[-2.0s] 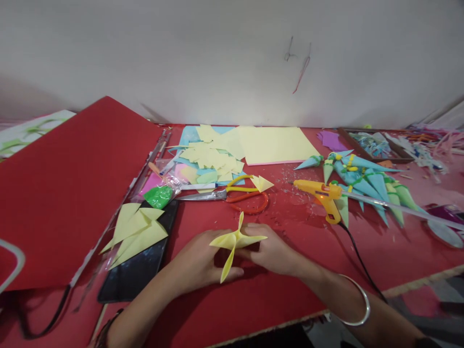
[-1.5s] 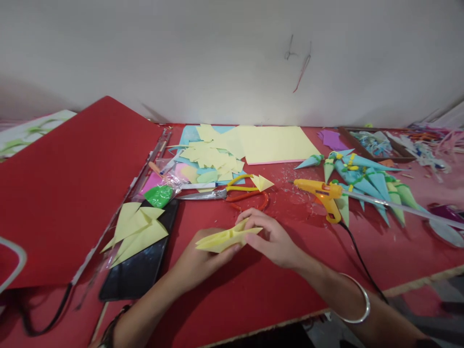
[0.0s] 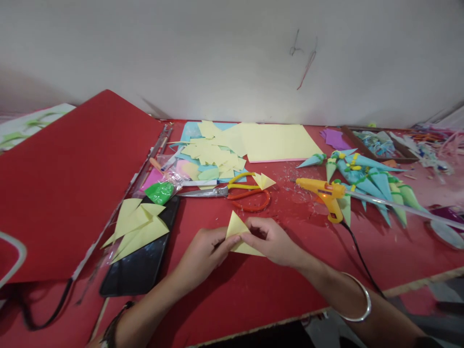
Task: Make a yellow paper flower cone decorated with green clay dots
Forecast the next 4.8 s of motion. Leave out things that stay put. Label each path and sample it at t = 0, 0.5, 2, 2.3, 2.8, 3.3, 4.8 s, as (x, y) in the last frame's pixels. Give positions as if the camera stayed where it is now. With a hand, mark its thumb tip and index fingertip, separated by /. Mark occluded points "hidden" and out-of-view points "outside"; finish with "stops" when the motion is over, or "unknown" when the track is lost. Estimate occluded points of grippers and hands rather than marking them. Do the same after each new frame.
folded yellow paper triangle: (239, 235) (237, 251) (237, 227) (236, 219) (233, 230) (243, 232) (242, 224)
left hand: (239, 237)/(224, 257) (239, 238)/(226, 256) (230, 225)/(224, 254) (225, 223)/(219, 241) (224, 228)/(222, 247) (237, 238)/(231, 255) (240, 239)/(236, 262)
right hand: (241, 236)/(248, 243) (237, 247)/(255, 252) (237, 252)/(234, 211) (241, 236)/(234, 223) (241, 245)/(232, 234) (241, 231)/(245, 234) (244, 230)/(253, 232)

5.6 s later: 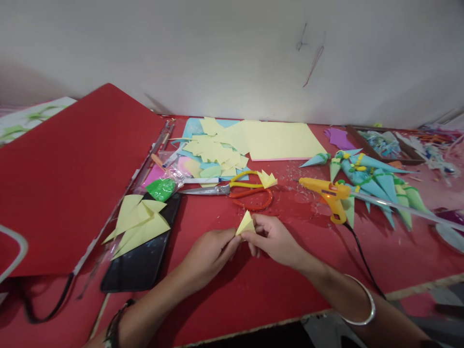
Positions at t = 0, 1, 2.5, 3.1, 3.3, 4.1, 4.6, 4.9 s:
folded yellow paper triangle: (246, 225) (249, 235) (234, 247) (237, 236) (241, 235) (248, 225) (240, 224) (240, 225)
left hand: (243, 238)/(243, 255) (244, 244)/(233, 268) (242, 244)/(253, 247) (239, 238)/(246, 238) (238, 237)/(239, 243) (238, 235)/(235, 250) (239, 232)/(231, 247) (239, 232)/(228, 247)
right hand: (241, 234)/(245, 238) (245, 229)/(255, 240) (248, 242)/(241, 245) (242, 256)/(238, 225) (244, 252)/(241, 224) (245, 230)/(244, 221) (250, 225)/(247, 219) (249, 226)/(248, 230)

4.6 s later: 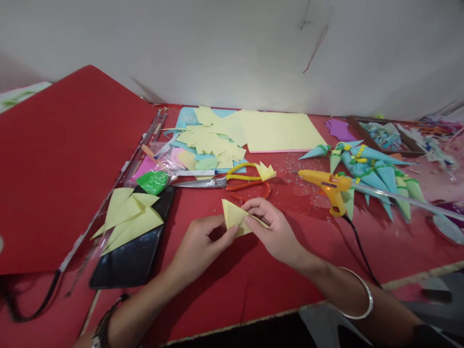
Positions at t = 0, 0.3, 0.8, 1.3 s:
right hand: (247, 219)/(243, 213) (245, 220)/(245, 224) (254, 223)/(238, 229) (243, 232)/(243, 235)

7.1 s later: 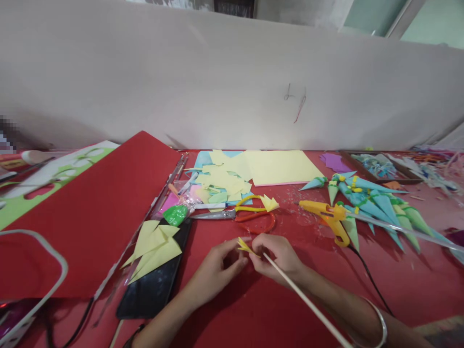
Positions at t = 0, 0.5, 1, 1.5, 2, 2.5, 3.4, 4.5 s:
folded yellow paper triangle: (244, 246) (235, 235) (229, 236) (228, 235) (239, 238) (244, 237) (225, 221) (236, 228)
thin wooden stick: (303, 298) (256, 294) (248, 248) (265, 237) (273, 244) (273, 240) (269, 220) (273, 230)
left hand: (249, 261)/(252, 255) (245, 240)/(252, 233) (232, 231)/(237, 249) (233, 236)/(226, 258) (245, 240)/(246, 254) (238, 233)/(246, 256) (229, 225)/(231, 239) (234, 230)/(235, 252)
right hand: (252, 254)/(256, 258) (241, 260)/(234, 241) (272, 237)/(270, 237) (274, 237)/(271, 238) (249, 250)/(252, 250) (255, 242)/(255, 249) (268, 233)/(266, 226) (263, 232)/(254, 227)

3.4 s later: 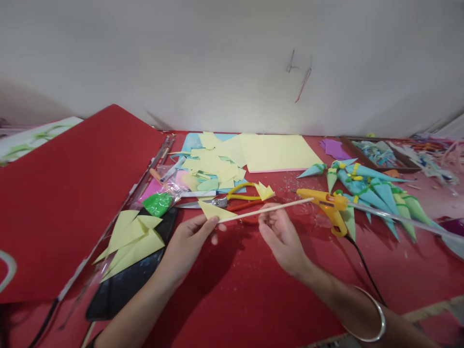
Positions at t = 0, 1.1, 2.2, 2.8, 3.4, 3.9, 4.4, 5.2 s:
folded yellow paper triangle: (215, 212) (226, 219) (233, 234) (233, 236) (235, 243) (234, 235) (233, 235) (233, 241)
thin wooden stick: (264, 211) (267, 222) (267, 235) (268, 238) (264, 242) (264, 240) (267, 239) (268, 242)
left hand: (219, 216)/(221, 231) (224, 222)/(224, 246) (235, 242)/(227, 262) (236, 241)/(227, 267) (239, 251)/(227, 273) (236, 238)/(224, 268) (236, 237)/(228, 267) (242, 249)/(231, 267)
right hand: (262, 225)/(260, 218) (257, 225)/(247, 218) (242, 242)/(247, 247) (240, 250)/(250, 250) (243, 253)/(249, 260) (242, 245)/(250, 253) (244, 245)/(249, 252) (245, 248)/(248, 257)

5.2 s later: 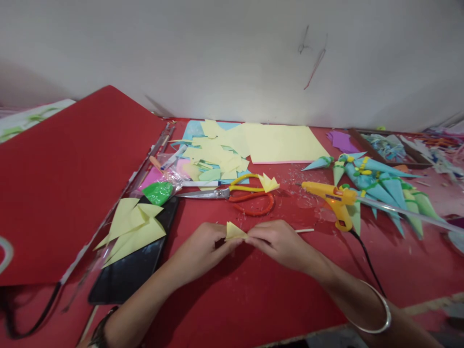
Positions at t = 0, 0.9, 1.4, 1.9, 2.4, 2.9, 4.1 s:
folded yellow paper triangle: (234, 232) (236, 231) (233, 227) (238, 236) (234, 230) (234, 228) (245, 253)
thin wooden stick: (270, 234) (272, 236) (274, 234) (276, 242) (269, 236) (277, 235) (274, 247)
left hand: (243, 240)/(231, 257) (242, 235)/(230, 259) (241, 230)/(231, 268) (245, 238)/(236, 260) (241, 235)/(232, 251) (240, 230)/(232, 251) (250, 258)/(232, 261)
right hand: (246, 240)/(248, 248) (244, 239)/(252, 244) (250, 236)/(250, 239) (247, 247)/(254, 257) (244, 240)/(249, 245) (245, 239)/(249, 242) (250, 254)/(259, 271)

